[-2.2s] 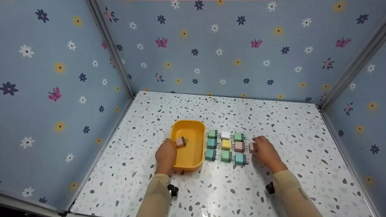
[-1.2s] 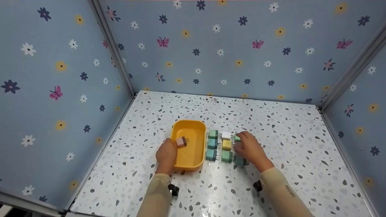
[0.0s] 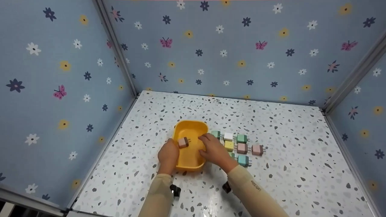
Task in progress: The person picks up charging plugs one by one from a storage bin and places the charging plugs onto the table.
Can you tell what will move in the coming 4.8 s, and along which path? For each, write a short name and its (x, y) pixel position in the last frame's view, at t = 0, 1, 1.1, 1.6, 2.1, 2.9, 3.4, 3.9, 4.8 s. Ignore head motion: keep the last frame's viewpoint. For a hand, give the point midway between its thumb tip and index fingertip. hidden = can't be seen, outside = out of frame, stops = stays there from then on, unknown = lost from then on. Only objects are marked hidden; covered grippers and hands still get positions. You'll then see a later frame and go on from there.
right hand: (194, 141) (177, 140) (177, 141) (179, 145) (179, 144) (179, 141) (179, 139) (180, 138) (183, 134)

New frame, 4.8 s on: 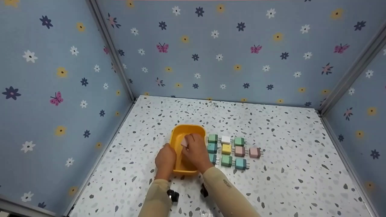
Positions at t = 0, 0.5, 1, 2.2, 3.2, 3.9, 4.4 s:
pink charging plug: (185, 143) (187, 141) (188, 141) (200, 152) (215, 153) (227, 154) (237, 154)
right hand: (180, 138) (183, 137) (182, 138) (193, 148) (208, 149) (220, 150) (229, 150)

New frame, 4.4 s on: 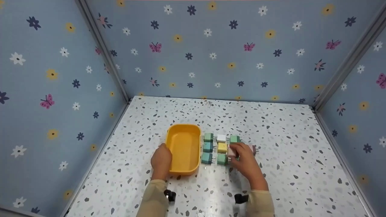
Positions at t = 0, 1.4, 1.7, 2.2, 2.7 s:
pink charging plug: (233, 152) (250, 157) (251, 160) stops
right hand: (225, 148) (243, 155) stops

